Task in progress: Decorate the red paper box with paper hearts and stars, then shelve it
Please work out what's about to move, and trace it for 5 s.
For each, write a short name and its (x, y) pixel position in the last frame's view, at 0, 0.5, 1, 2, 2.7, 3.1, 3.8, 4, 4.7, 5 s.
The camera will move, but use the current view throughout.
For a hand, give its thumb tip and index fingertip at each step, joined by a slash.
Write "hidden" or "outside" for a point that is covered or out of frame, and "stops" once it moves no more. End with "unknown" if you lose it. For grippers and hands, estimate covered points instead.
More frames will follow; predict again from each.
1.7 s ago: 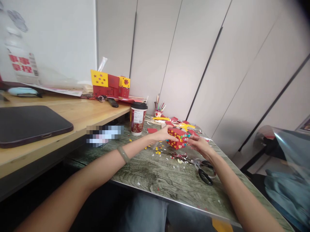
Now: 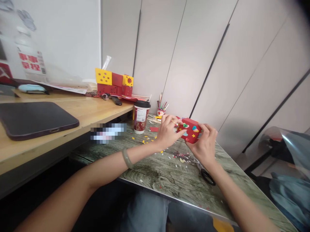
left hand: (185, 129)/(183, 125) (186, 127)/(183, 127) (184, 126)/(184, 127) (184, 129)/(182, 125) (184, 128)/(186, 126) (185, 128)/(187, 128) (191, 132)/(189, 129) (191, 131)/(189, 130) (184, 132)/(179, 116) (195, 145)/(182, 121)
right hand: (189, 137)/(199, 123) (188, 137)/(198, 123) (188, 138)/(200, 123) (188, 136)/(199, 126) (190, 136)/(203, 126) (190, 136)/(203, 125) (188, 137)/(196, 125) (188, 137)/(196, 125) (189, 135)/(206, 122) (192, 136)/(206, 121)

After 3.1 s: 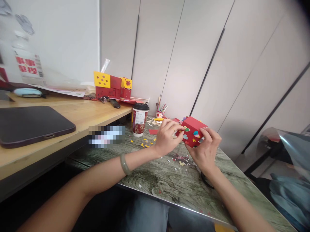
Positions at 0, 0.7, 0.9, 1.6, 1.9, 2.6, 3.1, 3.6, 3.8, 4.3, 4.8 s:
decorated red paper box: (194, 131) (192, 132) (191, 132) (192, 131) (190, 132) (186, 127) (186, 125) (187, 131) stops
left hand: (183, 131)/(185, 130) (190, 134)/(187, 132) (189, 133)/(187, 133) (183, 135)/(178, 118) (193, 147)/(180, 124) (183, 136)/(177, 122) (178, 131)/(177, 127) (181, 137)/(178, 125) (181, 136)/(177, 125) (182, 140)/(174, 125) (181, 139)/(175, 126)
right hand: (189, 139)/(201, 128) (186, 139)/(195, 128) (186, 139)/(195, 128) (188, 137)/(205, 124) (191, 139)/(204, 124) (190, 138)/(213, 122) (194, 135)/(202, 123) (199, 133)/(200, 134) (198, 133)/(199, 135) (197, 135)/(198, 136) (197, 135)/(197, 137)

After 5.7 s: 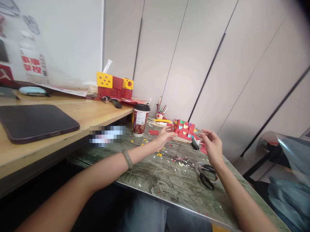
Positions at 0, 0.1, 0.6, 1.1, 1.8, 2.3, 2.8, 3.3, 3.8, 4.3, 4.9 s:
decorated red paper box: (184, 130) (184, 128) (189, 130) (192, 131) (190, 132) (188, 132) (186, 133) (183, 140) (176, 147) stops
small pale yellow paper heart: (181, 164) (181, 164) (181, 164) (181, 164) (181, 164) (181, 164) (181, 164) (181, 164) (181, 164) (183, 158) (185, 150)
left hand: (177, 135)/(174, 127) (175, 131)/(175, 129) (174, 129)/(181, 133) (172, 124)/(173, 124) (180, 131)/(182, 127) (178, 129)/(180, 130) (176, 130)/(178, 131) (171, 121)/(172, 122) (168, 130)/(168, 132) (161, 136)/(163, 137) (179, 147)/(182, 144)
right hand: (200, 133)/(200, 131) (195, 136)/(201, 127) (185, 142)/(203, 124) (189, 142)/(203, 125) (190, 143)/(201, 126) (190, 142)/(200, 126) (188, 144)/(196, 127) (188, 148)/(189, 134) (199, 149)/(196, 148) (183, 163)/(177, 163) (186, 150)/(186, 150)

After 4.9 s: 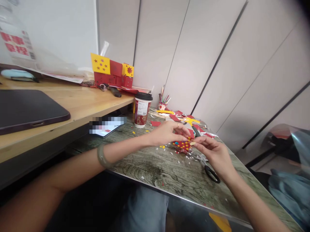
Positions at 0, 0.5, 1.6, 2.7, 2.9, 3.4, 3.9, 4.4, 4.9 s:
black-handled scissors: (208, 169) (208, 169) (208, 169) (216, 167) (219, 171) (229, 172) (229, 175) (236, 172) (240, 169)
white tape roll: hidden hidden hidden hidden hidden (220, 172) (211, 160) (203, 143) (207, 147)
small pale yellow paper heart: (192, 144) (202, 138) (201, 143) (192, 142) (191, 142) (195, 157) hidden hidden hidden
left hand: (186, 140)/(189, 137) (201, 141)/(199, 140) (197, 143)/(199, 147) (189, 143)/(189, 143) (191, 143)/(189, 140) (195, 158)/(195, 154) (206, 159)/(205, 161) (206, 158)/(203, 158) (206, 161)/(205, 162)
right hand: (193, 144)/(192, 143) (201, 140)/(200, 138) (204, 145)/(202, 147) (220, 175)/(212, 164) (224, 176)/(214, 165) (224, 174)/(222, 162) (218, 177)/(222, 166) (226, 174)/(230, 160) (242, 175)/(236, 157)

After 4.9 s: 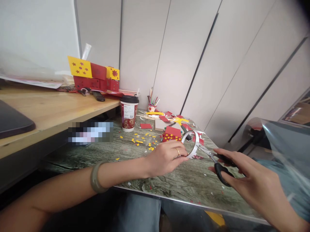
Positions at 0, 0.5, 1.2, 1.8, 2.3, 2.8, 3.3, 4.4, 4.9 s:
black-handled scissors: (217, 162) (217, 163) (221, 166) (221, 166) (221, 166) (222, 166) (223, 165) (213, 166) (209, 168)
white tape roll: (190, 144) (191, 145) (192, 146) (193, 146) (193, 146) (193, 147) (192, 146) (186, 174) (186, 174)
right hand: (222, 167)/(216, 151) (220, 169)/(215, 154) (215, 177)/(214, 158) (215, 176)/(214, 157) (218, 174)/(215, 158) (218, 174)/(216, 157) (221, 172)/(218, 158) (220, 171)/(211, 158) (215, 172)/(205, 159)

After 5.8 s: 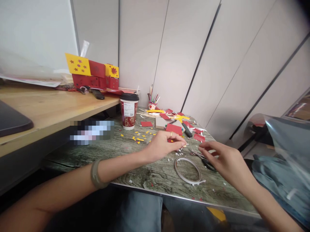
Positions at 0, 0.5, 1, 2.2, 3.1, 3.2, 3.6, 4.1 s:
small pale yellow paper heart: (185, 146) (185, 142) (182, 138) stops
left hand: (185, 144)/(186, 145) (184, 142)/(185, 143) (181, 139)/(180, 134) (180, 138)/(182, 137) (181, 137)/(177, 135) (181, 137)/(177, 136) (180, 137)/(177, 137) (181, 137)/(181, 139)
right hand: (203, 151)/(202, 151) (190, 144)/(190, 147) (190, 135)/(190, 138) (184, 139)/(184, 142) (187, 140)/(183, 139) (186, 141)/(182, 140) (185, 140)/(183, 143) (188, 137)/(185, 137)

